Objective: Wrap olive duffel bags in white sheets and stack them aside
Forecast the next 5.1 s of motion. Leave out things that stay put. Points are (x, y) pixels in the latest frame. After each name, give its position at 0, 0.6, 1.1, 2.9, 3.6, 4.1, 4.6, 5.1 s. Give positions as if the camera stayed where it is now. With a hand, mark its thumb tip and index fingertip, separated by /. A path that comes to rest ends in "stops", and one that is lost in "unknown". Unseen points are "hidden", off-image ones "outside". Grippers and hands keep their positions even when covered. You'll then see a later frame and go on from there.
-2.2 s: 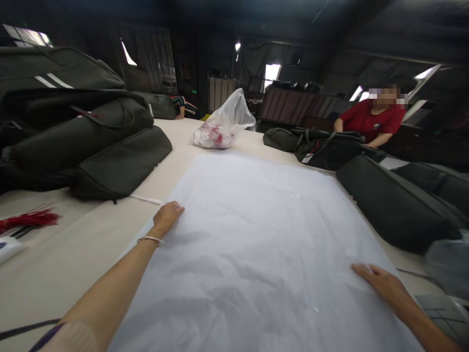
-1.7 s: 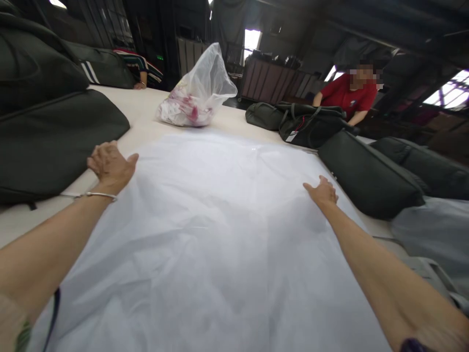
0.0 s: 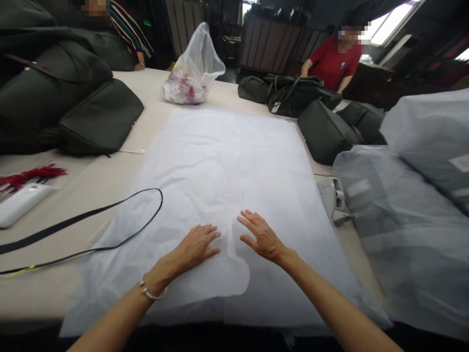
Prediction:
white wrapping sheet: (224, 191) (233, 201) (232, 203) (239, 203) (239, 203) (239, 203) (228, 200) (225, 202)
left hand: (216, 248)/(221, 235) (224, 299)/(231, 292) (219, 301)/(236, 290) (225, 300)/(234, 277) (230, 312)/(239, 279) (238, 315)/(244, 285) (230, 298)/(241, 280) (227, 306)/(243, 293)
right hand: (243, 235)/(237, 218) (249, 266)/(243, 246) (260, 255)/(258, 239) unknown

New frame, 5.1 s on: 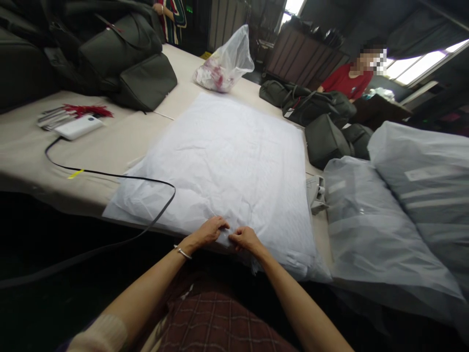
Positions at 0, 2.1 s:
left hand: (216, 232)/(229, 229) (106, 202)/(110, 195)
right hand: (230, 239)/(232, 242) (212, 223)/(209, 211)

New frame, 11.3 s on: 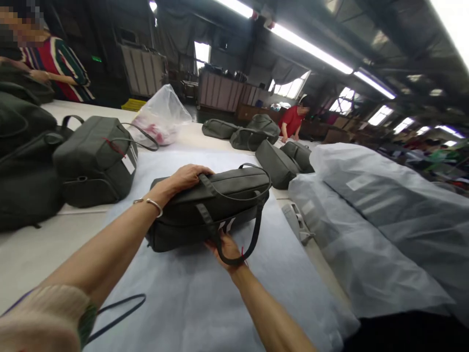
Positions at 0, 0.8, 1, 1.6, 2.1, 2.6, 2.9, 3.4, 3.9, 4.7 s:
olive duffel bag with white stripes: (209, 207) (193, 213) (195, 214) (171, 228) (160, 232) (182, 225) (184, 225) (168, 244) (115, 298) (177, 233)
left hand: (195, 179)/(212, 175) (184, 185)/(199, 182) (185, 187)/(197, 184) (198, 199)/(199, 198) (200, 189)/(211, 197) (205, 228)/(201, 221) (200, 240)/(194, 242) (210, 235)/(214, 216) unknown
right hand: (219, 229)/(216, 228) (200, 239)/(202, 233) (201, 240)/(201, 238) (224, 245)/(220, 212) (216, 181)/(212, 179) (236, 222)/(242, 221) (231, 215)/(234, 219) (241, 216)/(237, 214) (135, 330)/(129, 311) (214, 181)/(218, 176)

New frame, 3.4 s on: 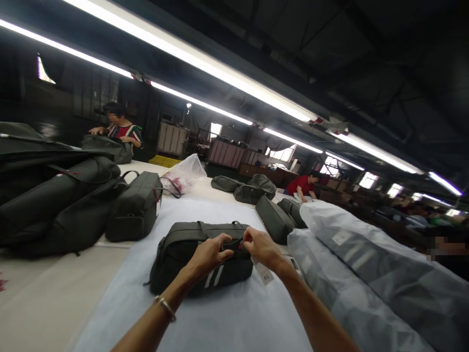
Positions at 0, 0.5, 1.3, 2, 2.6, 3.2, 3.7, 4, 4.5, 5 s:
olive duffel bag with white stripes: (203, 257) (195, 263) (208, 252) (212, 238) (214, 257) (207, 250) (206, 246) (207, 248) stops
right hand: (248, 243)/(246, 241) (203, 279)/(200, 271) (236, 216)/(236, 215) (228, 190)/(229, 193) (215, 228)/(218, 232) (215, 230)/(221, 231) (241, 222)/(241, 229) (243, 224)/(244, 231) (278, 303)/(278, 315) outside

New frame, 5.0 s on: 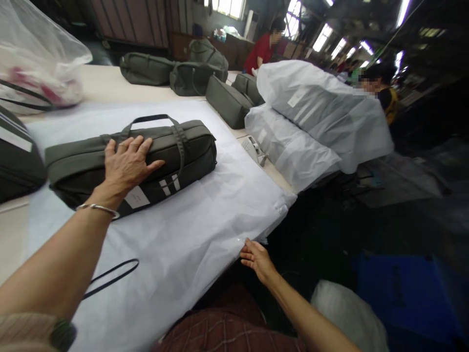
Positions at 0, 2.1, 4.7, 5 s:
white wrapping sheet: (165, 220) (165, 220) (120, 119) (133, 144)
olive duffel bag with white stripes: (136, 164) (138, 186) (149, 166) (140, 194)
left hand: (162, 160)/(150, 140) (155, 167)/(157, 165) (149, 150)/(138, 144) (133, 169)/(137, 157)
right hand: (247, 239)/(245, 246) (208, 197)/(208, 187) (139, 120)/(143, 125) (160, 154)/(157, 162)

